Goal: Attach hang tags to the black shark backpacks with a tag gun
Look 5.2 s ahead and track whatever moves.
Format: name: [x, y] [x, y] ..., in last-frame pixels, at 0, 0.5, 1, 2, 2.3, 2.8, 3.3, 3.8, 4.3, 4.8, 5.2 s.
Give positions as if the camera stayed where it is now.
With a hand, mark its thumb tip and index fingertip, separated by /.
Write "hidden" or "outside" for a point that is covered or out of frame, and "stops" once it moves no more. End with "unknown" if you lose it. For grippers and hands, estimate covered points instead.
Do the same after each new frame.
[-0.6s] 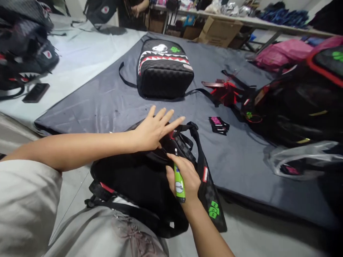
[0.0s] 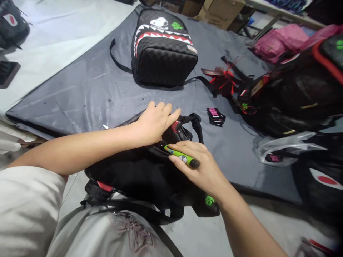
black checkered shark backpack: [147, 168] [148, 167] [147, 167] [148, 165] [149, 166] [151, 169] [151, 182] [147, 184] [146, 184] [145, 180] [141, 179]
green pen-shaped tool: [181, 156] [179, 154] [173, 153] [171, 153] [175, 157] [176, 157] [173, 172] [151, 157] [143, 153] [148, 155] [144, 154]
left hand: [161, 134]/[178, 109] [161, 130]/[177, 110] [160, 129]/[174, 108] [159, 127]/[173, 109] [159, 129]/[172, 110] [158, 129]/[172, 110] [146, 143]/[164, 113] [127, 143]/[148, 106] [126, 137]/[146, 108] [124, 135]/[148, 108] [127, 133]/[148, 109]
right hand: [170, 156]/[167, 147] [171, 154]/[166, 146] [167, 153]/[163, 145] [165, 150]/[165, 146] [167, 151]/[167, 148] [167, 152]/[167, 148] [166, 165]/[166, 161] [145, 154]/[144, 149] [135, 152]/[136, 146] [140, 153]/[140, 147] [136, 151]/[136, 146]

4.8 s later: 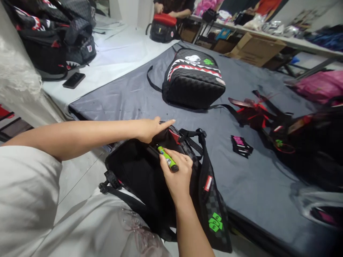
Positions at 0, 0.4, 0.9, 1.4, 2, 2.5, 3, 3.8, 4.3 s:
black checkered shark backpack: [160, 182] [157, 180] [155, 175] [153, 174] [158, 167] [169, 161] [162, 171] [159, 180] [155, 173]
green pen-shaped tool: [168, 158] [165, 157] [164, 157] [162, 154] [256, 152] [257, 154] [259, 156] [210, 171] [169, 162]
black and pink tag: [239, 143] [239, 143] [239, 143] [239, 143] [239, 143] [242, 141] [234, 140] [182, 151] hidden
left hand: [150, 137]/[175, 121] [152, 137]/[175, 121] [151, 136]/[170, 116] [151, 136]/[170, 117] [152, 136]/[167, 117] [153, 136]/[166, 119] [163, 137]/[171, 116] [155, 151]/[157, 129] [143, 153]/[145, 130]
right hand: [162, 155]/[163, 150] [158, 153]/[160, 148] [157, 151]/[158, 147] [156, 150]/[157, 146] [252, 151]/[251, 148] [237, 149]/[234, 148] [252, 153]/[241, 144] [204, 166]/[189, 157] [174, 163]/[165, 160]

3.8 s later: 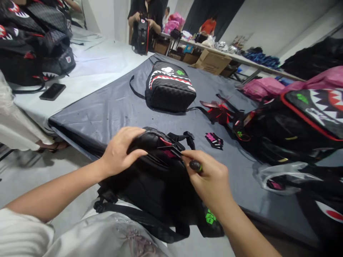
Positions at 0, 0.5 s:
black checkered shark backpack: [155, 182] [149, 176]
green pen-shaped tool: [195, 166] [161, 164]
left hand: [147, 155]/[147, 136] [136, 159]/[135, 136]
right hand: [189, 162]/[177, 157] [165, 163]/[156, 162]

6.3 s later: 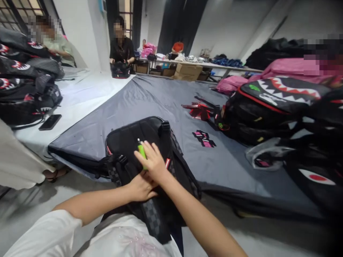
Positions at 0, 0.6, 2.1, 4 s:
black checkered shark backpack: [150, 168] [150, 167] [141, 156] [157, 170]
green pen-shaped tool: [142, 151] [187, 167] [191, 164] hidden
left hand: [156, 193]/[162, 180] [175, 157]/[164, 150] [167, 163]/[162, 157] [172, 171]/[162, 161]
right hand: [143, 159]/[135, 153] [179, 165]/[183, 158] [175, 156]/[176, 159] unknown

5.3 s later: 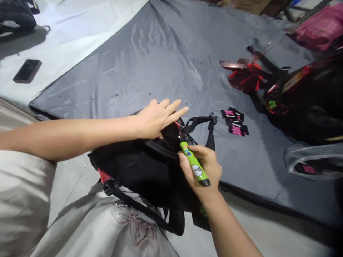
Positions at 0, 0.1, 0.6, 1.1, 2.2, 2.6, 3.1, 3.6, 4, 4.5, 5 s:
black checkered shark backpack: [147, 168] [147, 168] [144, 163] [144, 163] [139, 160] [139, 158] [140, 158] [141, 158] stops
green pen-shaped tool: [193, 163] [193, 159] [182, 154] [176, 154] [170, 154] [168, 152] [170, 153] [175, 156] [175, 154] stops
left hand: [160, 135]/[187, 109] [161, 134]/[186, 109] [162, 135]/[184, 108] [163, 133]/[182, 109] [164, 129]/[179, 110] [164, 128]/[179, 110] [164, 129]/[179, 110] [163, 128]/[178, 111] [163, 128]/[178, 111] [163, 129]/[179, 111] [163, 133]/[181, 110]
right hand: [179, 156]/[186, 145] [177, 154]/[179, 146] [176, 154]/[173, 149] [172, 154]/[164, 147] [165, 151]/[164, 145] [165, 151]/[165, 146] [166, 151]/[164, 144] [171, 155]/[164, 145] stops

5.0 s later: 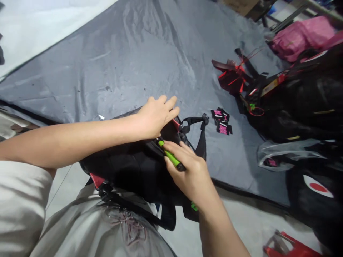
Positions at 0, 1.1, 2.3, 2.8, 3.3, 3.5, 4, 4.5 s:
black checkered shark backpack: [138, 158] [144, 174] [143, 165] stops
green pen-shaped tool: [171, 156] [158, 149] [147, 142] [148, 143] [147, 142] [149, 143] [150, 145] [151, 145]
left hand: [159, 133]/[179, 109] [131, 126]/[163, 100] [133, 122]/[162, 101] stops
right hand: [169, 156]/[162, 145] [154, 150]/[150, 138] [144, 142]/[141, 132] stops

